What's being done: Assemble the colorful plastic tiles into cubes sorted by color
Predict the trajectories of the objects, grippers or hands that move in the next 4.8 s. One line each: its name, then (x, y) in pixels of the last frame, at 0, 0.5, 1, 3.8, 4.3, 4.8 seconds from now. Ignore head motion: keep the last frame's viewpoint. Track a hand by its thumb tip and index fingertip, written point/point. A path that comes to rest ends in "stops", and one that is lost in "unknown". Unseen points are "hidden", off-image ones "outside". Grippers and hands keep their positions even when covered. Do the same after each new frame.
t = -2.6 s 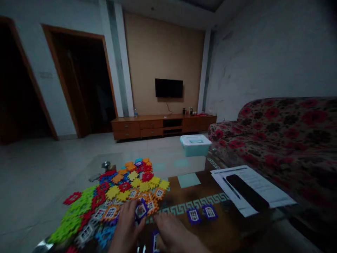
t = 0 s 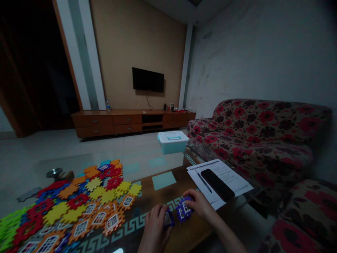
purple window tile: (186, 206) (184, 213) (186, 214) (186, 214) (186, 214) (185, 217)
black pen: (204, 183) (204, 183) (200, 176) (204, 168) stops
right hand: (187, 204)/(182, 198) (185, 226)/(176, 204) (201, 184)/(198, 182) unknown

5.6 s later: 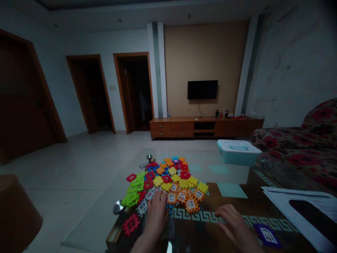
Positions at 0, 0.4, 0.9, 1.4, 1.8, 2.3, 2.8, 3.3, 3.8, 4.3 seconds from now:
purple window tile: hidden hidden (173, 199) (200, 204) (254, 210) (266, 227) (265, 225) (260, 228) stops
purple window tile: hidden hidden hidden (164, 201) (162, 191) (232, 216) (248, 224) (247, 225) (247, 227) (248, 228)
left hand: (164, 212)/(169, 197) (154, 215)/(160, 212) (153, 210)/(159, 200) (161, 207)/(163, 200) (163, 193)/(161, 190) (229, 223)/(233, 213) (249, 237)/(249, 220) (246, 238)/(246, 214) (248, 239)/(247, 214) (248, 240)/(248, 214)
right hand: (220, 224)/(215, 219) (166, 222)/(163, 202) (172, 208)/(172, 191) (201, 201)/(196, 198) (249, 201)/(245, 201) (260, 218)/(255, 217) (268, 231)/(254, 211) (271, 242)/(246, 214) stops

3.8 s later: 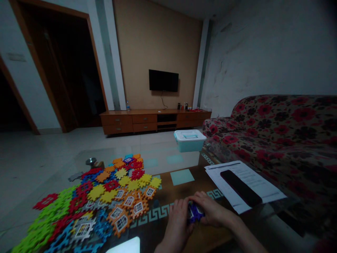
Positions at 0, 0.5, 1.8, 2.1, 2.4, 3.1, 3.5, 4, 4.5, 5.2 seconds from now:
orange window tile: (138, 208) (138, 208) hidden hidden hidden (149, 213) (151, 228) (185, 186) hidden hidden
orange window tile: (116, 213) (116, 213) hidden hidden (115, 215) (117, 215) (119, 214) (131, 225) (170, 195) (180, 196)
orange window tile: (121, 223) (121, 223) (119, 230) (121, 231) (123, 232) (128, 234) (128, 234) (128, 234) (128, 234) hidden
left hand: (190, 227)/(191, 201) (190, 228)/(191, 201) (140, 224)/(144, 201) (113, 234)/(125, 215) (121, 234)/(130, 217) (116, 224)/(120, 213) (113, 224)/(119, 206) (131, 233)/(140, 211) (168, 205)/(173, 187) (166, 202)/(169, 190)
right hand: (205, 222)/(188, 202) (206, 221)/(189, 203) (166, 222)/(155, 210) (139, 226)/(130, 206) (139, 221)/(131, 204) (148, 225)/(145, 208) (150, 244)/(148, 224) (186, 192)/(181, 183) unknown

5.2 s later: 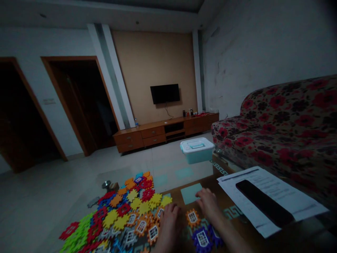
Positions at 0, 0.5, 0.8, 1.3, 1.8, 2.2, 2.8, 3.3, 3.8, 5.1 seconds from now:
orange window tile: (161, 214) (160, 212) (161, 215) (163, 218) (163, 223) (169, 214) (213, 207) (208, 209) (208, 209) (206, 211)
orange window tile: (142, 226) (144, 225) (146, 224) (148, 222) (147, 222) (161, 235) (171, 227) (178, 221) (193, 212) (193, 216)
left hand: (178, 225)/(181, 210) (145, 235)/(147, 218) (144, 236)/(147, 220) (145, 235)/(146, 220) (146, 220)/(147, 213) (166, 236)/(169, 224) (171, 247)/(183, 238) (177, 224)/(178, 208) (193, 217)/(194, 203) (210, 247)/(203, 227)
right hand: (199, 203)/(195, 200) (161, 220)/(159, 212) unknown

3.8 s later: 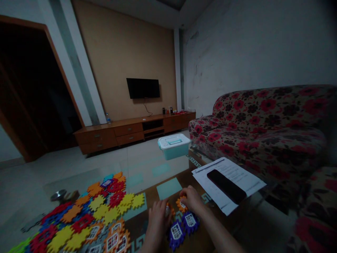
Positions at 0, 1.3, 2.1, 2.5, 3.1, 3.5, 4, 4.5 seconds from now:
orange window tile: (183, 203) (180, 206) (180, 207) (180, 207) (180, 209) stops
orange window tile: (168, 210) (167, 214) (167, 213) (168, 214) (167, 218) stops
orange window tile: (113, 240) (113, 240) (113, 240) (113, 240) (113, 240) (111, 240) (109, 240) (116, 249)
orange window tile: hidden (116, 231) (116, 231) (116, 231) (116, 231) (116, 231) (118, 238) (125, 243)
orange window tile: (122, 245) (122, 245) (122, 245) (122, 245) (122, 251) outside outside outside
left hand: (167, 215)/(169, 200) (183, 241)/(176, 223) (165, 221)/(166, 213) (165, 227)/(167, 216) (140, 234)/(147, 213) outside/(117, 244) outside/(106, 234) (113, 252)/(121, 242)
right hand: (183, 201)/(180, 197) (182, 202)/(179, 200) (182, 203)/(179, 201) (182, 203)/(180, 201) (170, 201)/(167, 201) outside/(119, 247) outside/(120, 248) outside

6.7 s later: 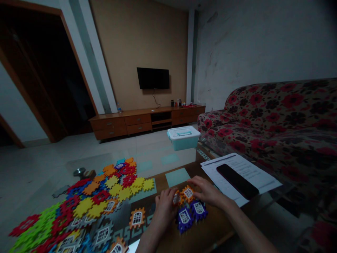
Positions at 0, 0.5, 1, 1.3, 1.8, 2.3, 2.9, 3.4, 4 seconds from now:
orange window tile: (137, 218) (137, 218) (136, 220) (136, 226) (173, 186) (190, 188) (188, 192) stops
orange window tile: (117, 248) (117, 248) outside (132, 239) (152, 217) (177, 196) (178, 197) (179, 197) (177, 199)
left hand: (174, 206)/(178, 190) (158, 210)/(166, 195) outside/(124, 238) outside/(124, 240) (148, 228)/(153, 203) (175, 203)/(178, 187) (177, 204)/(182, 189) (178, 204)/(182, 190) (174, 204)/(175, 190)
right hand: (195, 195)/(186, 184) (177, 195)/(170, 192) (135, 232)/(133, 215) (139, 237)/(135, 220) (174, 194)/(168, 181) (195, 194)/(187, 178) (195, 195)/(183, 182) (189, 190)/(182, 183) (187, 188)/(182, 181)

